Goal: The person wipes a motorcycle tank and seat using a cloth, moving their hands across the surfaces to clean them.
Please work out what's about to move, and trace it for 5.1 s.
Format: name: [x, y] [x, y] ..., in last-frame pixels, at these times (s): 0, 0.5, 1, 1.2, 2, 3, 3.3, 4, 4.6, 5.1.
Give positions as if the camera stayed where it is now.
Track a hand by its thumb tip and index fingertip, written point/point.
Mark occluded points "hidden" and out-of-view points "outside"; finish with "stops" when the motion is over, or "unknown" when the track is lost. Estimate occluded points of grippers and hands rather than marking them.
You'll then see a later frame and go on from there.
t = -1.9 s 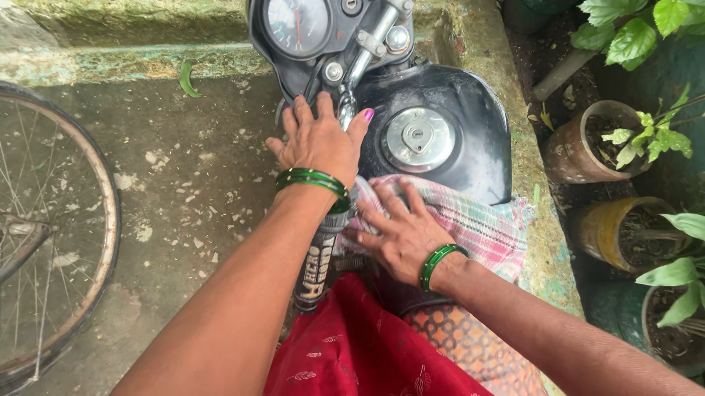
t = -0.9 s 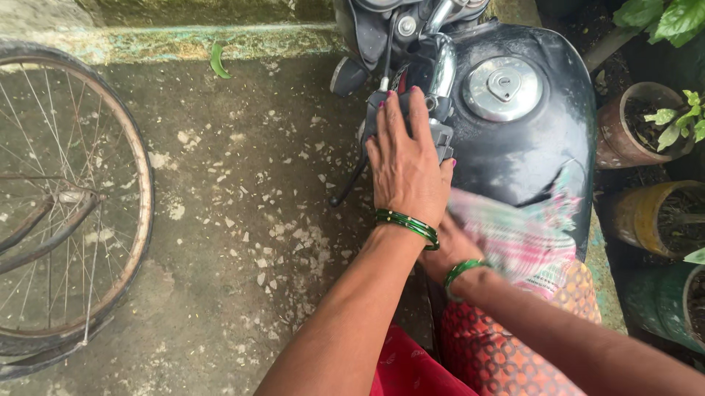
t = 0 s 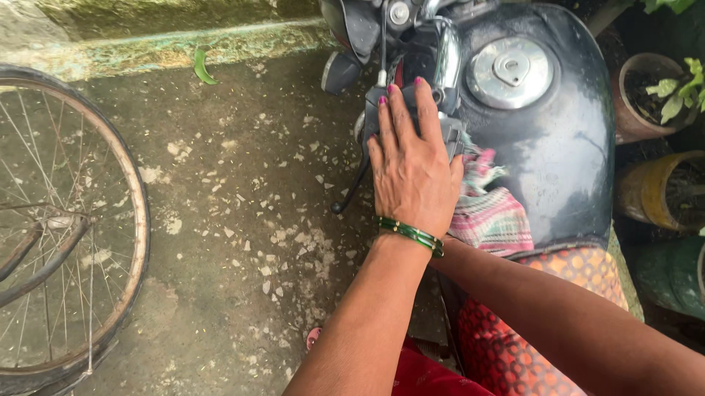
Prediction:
pink and green plaid cloth: [485, 215] [492, 244] [555, 192] [551, 173] [535, 135] [554, 102] [522, 90] [540, 86] [546, 74] [547, 72]
left hand: [461, 155]/[414, 79] [458, 157]/[414, 77] [467, 141]/[416, 77] [459, 138]/[415, 74] [462, 141]/[436, 74] [468, 25]/[424, 24] [463, 24]/[419, 32] [473, 36]/[424, 15] [511, 49]/[440, 3] [514, 34]/outside
right hand: [391, 226]/[383, 209] [426, 291]/[411, 274] [455, 216]/[442, 187] [455, 177]/[451, 149] [455, 122]/[450, 68] [474, 80]/[472, 44] [465, 40]/[465, 21] [533, 18]/outside [489, 39]/[489, 14] [492, 31]/[490, 7]

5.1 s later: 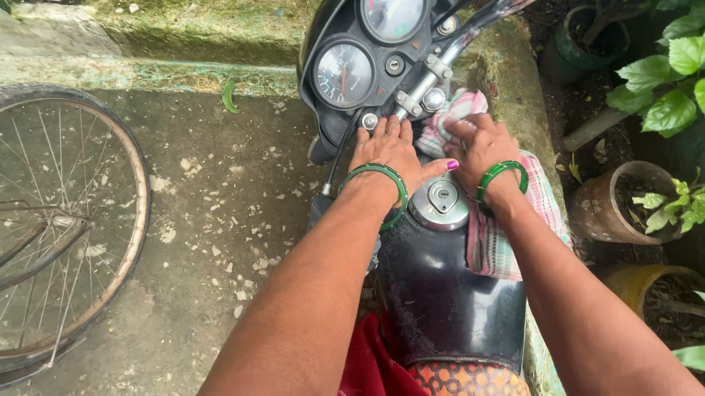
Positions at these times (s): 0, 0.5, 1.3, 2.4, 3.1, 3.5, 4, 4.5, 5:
pink and green plaid cloth: [496, 192] [518, 197] [518, 205] [506, 186] [497, 190] [509, 242] [503, 219] [515, 269] [503, 229]
left hand: [454, 166]/[401, 116] [451, 171]/[401, 119] [512, 212]/[463, 152] [433, 146]/[395, 128] [433, 159]/[420, 137] [445, 166]/[438, 137] [464, 168]/[457, 139] [465, 166]/[454, 136] [471, 167]/[455, 134]
right hand: [452, 148]/[454, 127] [517, 141]/[532, 130] [521, 153]/[534, 130] [441, 171]/[439, 153] [457, 154]/[455, 128] [495, 207]/[520, 170] [497, 167]/[502, 139] [524, 234]/[552, 212] [528, 169]/[539, 152]

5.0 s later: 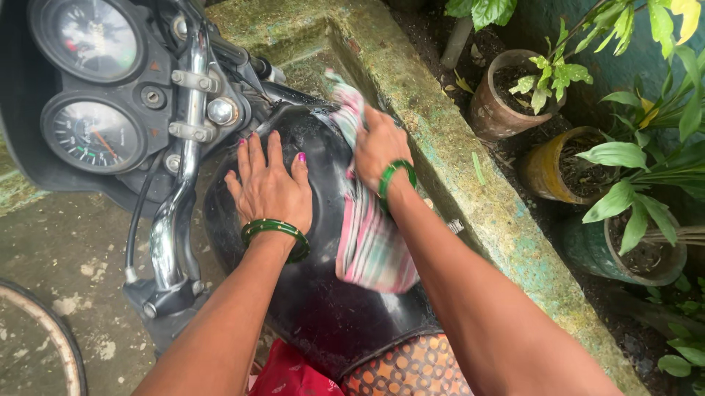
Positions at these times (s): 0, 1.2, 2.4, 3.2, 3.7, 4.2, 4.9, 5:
pink and green plaid cloth: [372, 198] [351, 184] [352, 199] [370, 204] [370, 182] [359, 193] [359, 225] [360, 218]
left hand: [299, 160]/[270, 133] [275, 149]/[226, 127] [282, 147]/[224, 126] [309, 152]/[248, 120] [306, 147]/[247, 120] [308, 149]/[248, 121] [301, 153]/[244, 124] [303, 154]/[244, 124]
right hand: [362, 131]/[366, 108] [318, 168]/[288, 143] [319, 171]/[292, 145] [338, 165]/[323, 126] [331, 132]/[320, 106] [325, 152]/[304, 128] [328, 205]/[308, 170] [327, 192]/[309, 160]

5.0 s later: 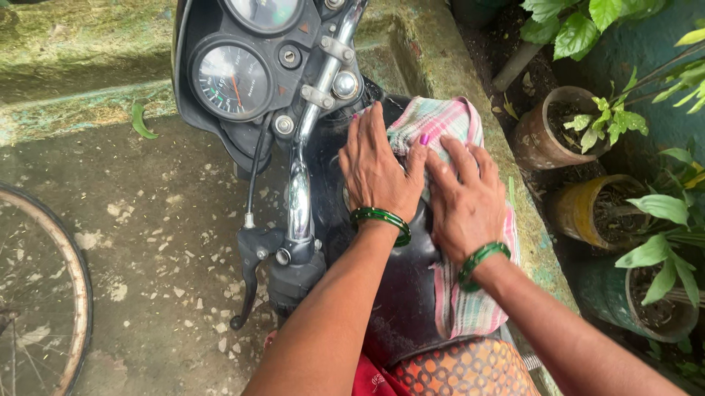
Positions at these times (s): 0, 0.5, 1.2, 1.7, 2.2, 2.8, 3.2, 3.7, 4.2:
pink and green plaid cloth: [465, 215] [456, 176] [452, 188] [461, 251] [446, 264] [413, 309] [461, 239] [460, 276] [463, 230]
left hand: [423, 142]/[374, 102] [423, 131]/[371, 99] [419, 165]/[371, 128] [435, 162]/[387, 137] [448, 170]/[402, 192] [439, 190]/[390, 165] [436, 180]/[391, 183] [433, 193]/[390, 145] [436, 200]/[389, 141]
right hand: [434, 183]/[428, 149] [423, 133]/[414, 99] [421, 135]/[408, 109] [428, 252]/[420, 219] [375, 282]/[343, 263] [397, 342]/[357, 320] [438, 196]/[442, 164] [431, 256]/[435, 226] [467, 165]/[485, 138]

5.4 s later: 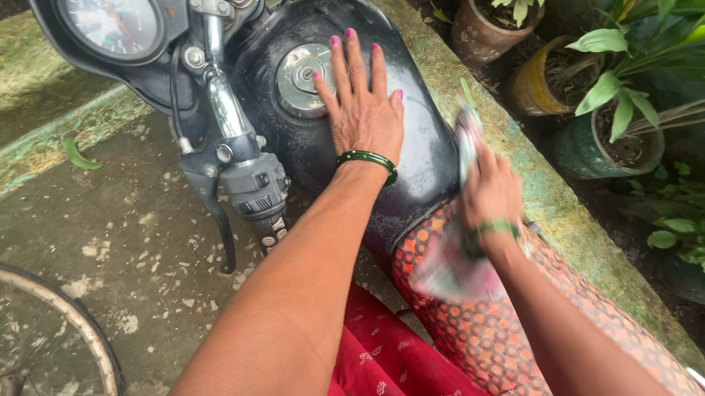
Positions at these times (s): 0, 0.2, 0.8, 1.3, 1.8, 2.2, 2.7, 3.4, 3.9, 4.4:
pink and green plaid cloth: [465, 225] [494, 271] [469, 230] [499, 272] [521, 299] [563, 335] [610, 363] [593, 347] [598, 361] [617, 354]
left hand: [403, 94]/[373, 43] [433, 108]/[413, 52] [441, 111]/[418, 52] [439, 109]/[416, 51] [435, 109]/[414, 51] [480, 185]/[468, 132] [536, 265]/[521, 221] [531, 264]/[514, 221] [519, 260]/[513, 221] [522, 257]/[512, 218]
right hand: [474, 167]/[478, 146] [497, 208]/[505, 189] [484, 164]/[483, 153] [510, 206]/[510, 196] [534, 253]/[540, 232] [555, 294]/[570, 263] [598, 314]/[595, 282] [575, 290]/[573, 258] [568, 321]/[577, 281] [582, 297]/[580, 268]

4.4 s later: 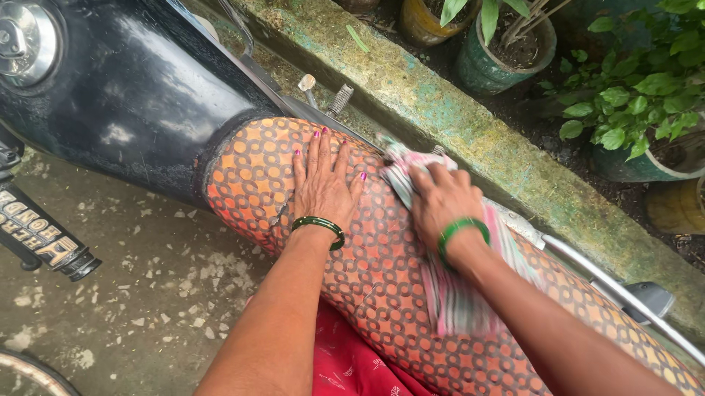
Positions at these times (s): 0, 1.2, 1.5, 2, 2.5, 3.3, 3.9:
pink and green plaid cloth: [457, 242] [525, 301] [465, 259] [548, 334] [550, 345] outside [640, 352]
left hand: [360, 177]/[343, 141] [363, 177]/[346, 141] [363, 177]/[347, 141] [400, 184]/[381, 149] [532, 264]/[527, 228] [566, 246]/[542, 230] [601, 252]/[563, 215]
right hand: [416, 198]/[413, 170] [514, 240]/[519, 215] [428, 191]/[446, 180] [540, 282]/[563, 270] [545, 305]/[578, 292] [650, 390]/[674, 370] [607, 281]/[602, 250]

